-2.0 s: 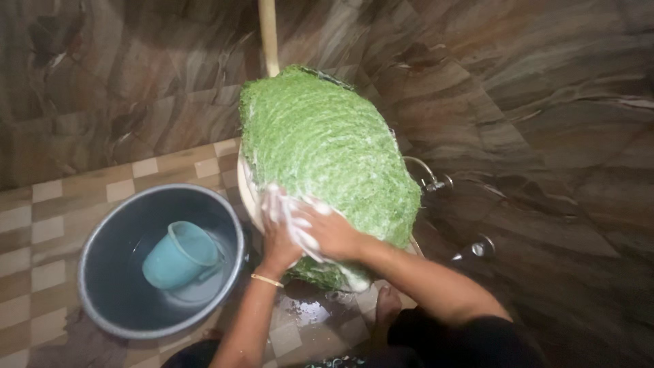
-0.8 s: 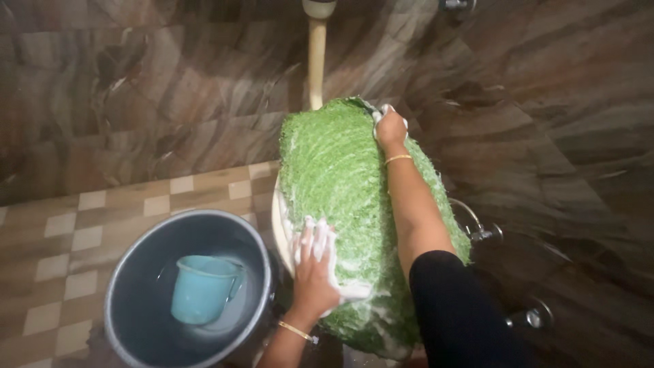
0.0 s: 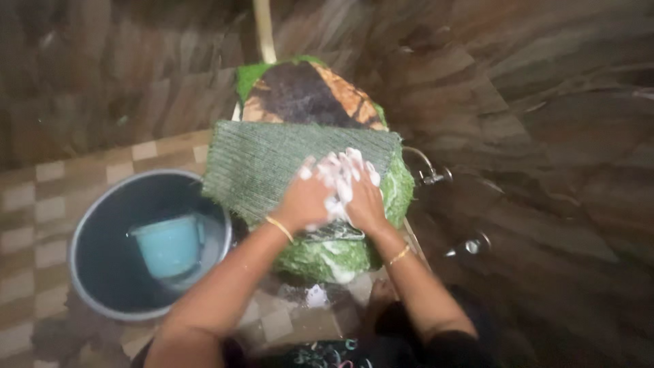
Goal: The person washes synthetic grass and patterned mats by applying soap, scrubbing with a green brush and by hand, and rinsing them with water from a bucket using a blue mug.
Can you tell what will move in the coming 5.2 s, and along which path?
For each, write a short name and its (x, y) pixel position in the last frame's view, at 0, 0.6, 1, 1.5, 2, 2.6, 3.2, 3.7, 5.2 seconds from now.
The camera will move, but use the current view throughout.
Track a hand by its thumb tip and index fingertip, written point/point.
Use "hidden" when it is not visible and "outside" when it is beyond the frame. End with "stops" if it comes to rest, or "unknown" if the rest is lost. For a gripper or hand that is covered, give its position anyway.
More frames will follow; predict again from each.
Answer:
blue plastic mug: (169, 246) (169, 246) (169, 246) (188, 236) (196, 238) (208, 174) (258, 135) (125, 248) (125, 248)
green scrub brush: hidden hidden hidden (268, 252) (268, 252) (268, 252) (268, 252) hidden (305, 306)
left hand: (335, 209)/(336, 181) (312, 209)/(316, 178) (267, 164)/(259, 144) (158, 240)/(150, 243) (192, 237)/(184, 238) (181, 113)/(175, 105) (255, 66)/(252, 68) (205, 143)/(192, 127) (310, 174)/(310, 155)
right hand: (337, 182)/(343, 155) (345, 178)/(346, 156) (301, 180)/(300, 144) (292, 186)/(284, 156) (293, 179)/(285, 154) (292, 182)/(282, 157) (293, 162)/(305, 133) (277, 274)/(276, 264) (314, 322)/(299, 298)

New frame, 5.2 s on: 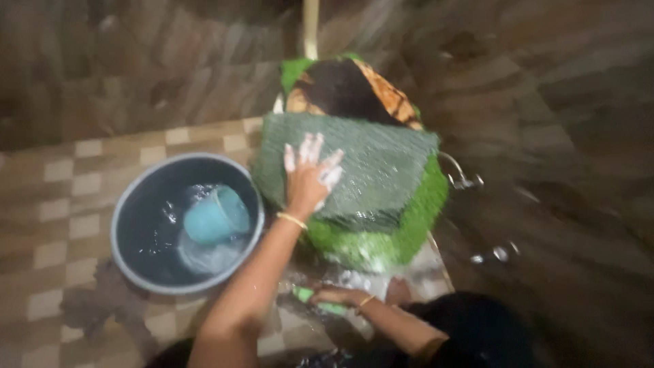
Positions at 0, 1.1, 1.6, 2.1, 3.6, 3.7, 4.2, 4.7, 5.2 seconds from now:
green synthetic grass mat: (349, 189) (349, 189) (349, 189) (349, 189) (349, 189) (349, 189) (351, 187) (349, 187) (359, 156)
green scrub brush: (319, 300) (395, 112) (327, 101) (323, 149) (359, 197) (411, 164) (350, 115) (428, 136) (451, 137)
left hand: (339, 171)/(340, 153) (349, 209)/(297, 154) (352, 205)/(292, 156) (349, 207)/(290, 158) (335, 225)/(300, 156) (338, 225)/(302, 157) (308, 200)/(317, 185) (300, 191)/(312, 186) (367, 117)/(353, 71)
right hand: (327, 316)/(314, 291) (377, 123)/(391, 95) (319, 114)/(331, 85) (323, 168)/(319, 135) (356, 215)/(360, 179) (403, 180)/(418, 145) (343, 132)/(351, 101) (422, 146)/(438, 122) (473, 122)/(446, 118)

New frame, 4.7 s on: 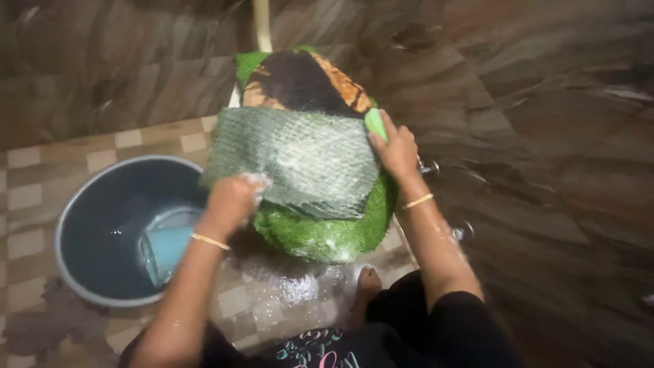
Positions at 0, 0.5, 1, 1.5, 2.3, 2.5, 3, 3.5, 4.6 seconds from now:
green synthetic grass mat: (305, 182) (313, 150) (320, 146) stops
green scrub brush: (376, 127) (398, 126) (352, 100) (341, 145) (382, 136) (370, 141) (418, 164) (335, 228) (346, 190)
left hand: (256, 191)/(269, 184) (317, 113)/(298, 69) (303, 130)/(274, 101) (312, 155)/(309, 126) (355, 212)/(358, 179) (314, 163)/(315, 133) (356, 185)/(367, 161) (365, 205)/(386, 199) (325, 132)/(331, 107)
right hand: (371, 137)/(383, 113) (413, 110)/(390, 108) (346, 110)/(353, 81) (341, 163)/(346, 129) (370, 143)/(379, 129) (361, 148)/(369, 134) (407, 165)/(428, 161) (342, 206)/(348, 193) (329, 199)/(347, 173)

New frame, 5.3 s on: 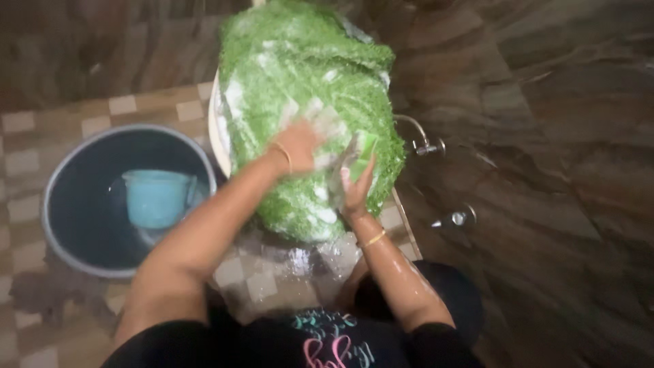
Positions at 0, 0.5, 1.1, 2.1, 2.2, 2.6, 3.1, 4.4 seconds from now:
green scrub brush: (359, 156) (347, 154) (344, 154) (356, 169) (355, 168) (339, 171) (337, 169) (337, 139)
left hand: (329, 161)/(334, 129) (288, 95)/(279, 59) (269, 104)/(251, 69) (344, 164)/(364, 140) (321, 168)/(331, 135) (345, 135)/(336, 105) (284, 80)/(230, 68) (333, 99)/(335, 62)
right hand: (342, 170)/(370, 141) (335, 167)/(351, 139) (334, 172)/(345, 144) (353, 180)/(377, 146) (349, 180)/(370, 145) (333, 181)/(336, 152) (325, 184)/(341, 147) (327, 155)/(346, 132)

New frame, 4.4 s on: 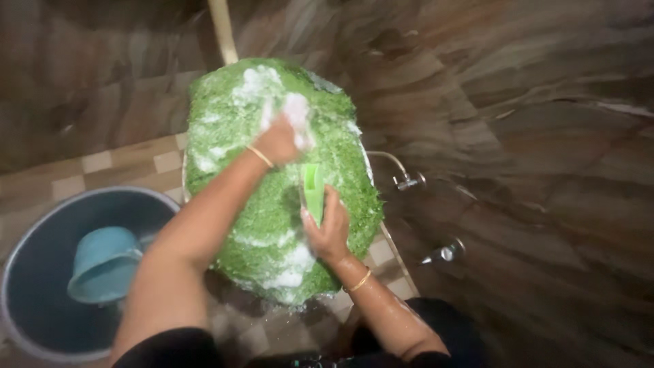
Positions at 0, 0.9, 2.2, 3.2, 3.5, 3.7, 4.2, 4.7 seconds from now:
green scrub brush: (312, 192) (311, 203) (316, 198) (337, 188) (335, 179) (341, 178) (366, 185) (384, 191)
left hand: (306, 146)/(303, 112) (275, 34)/(265, 23) (248, 94)/(229, 70) (315, 236)/(316, 202) (246, 145)/(221, 119) (268, 212)/(245, 183) (264, 176)/(244, 147) (340, 199)/(325, 165)
right hand: (304, 210)/(320, 184) (305, 222)/(320, 190) (309, 215)/(321, 187) (329, 204)/(352, 183) (332, 198)/(354, 177) (337, 198)/(355, 177) (364, 200)/(376, 182) (397, 196)/(380, 186)

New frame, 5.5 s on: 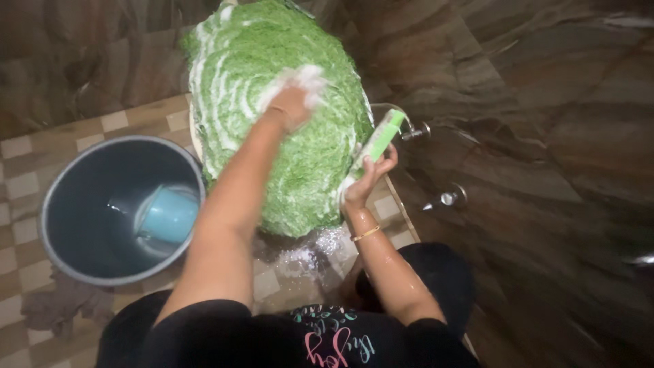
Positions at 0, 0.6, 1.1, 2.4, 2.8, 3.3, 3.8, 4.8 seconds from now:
green scrub brush: (380, 140) (381, 136) (363, 131) (344, 129) (349, 130) (353, 128) (359, 130) (363, 132)
left hand: (318, 101)/(327, 82) (345, 140)/(352, 118) (327, 149)/(344, 119) (249, 96)/(220, 61) (289, 116)/(288, 94) (299, 190)/(297, 159) (264, 131)/(253, 98) (317, 173)/(332, 144)
right hand: (368, 159)/(390, 144) (364, 155)/(388, 138) (345, 150)/(378, 132) (328, 150)/(357, 129) (334, 152)/(363, 132) (338, 148)/(365, 130) (345, 151)/(371, 133) (348, 152)/(372, 135)

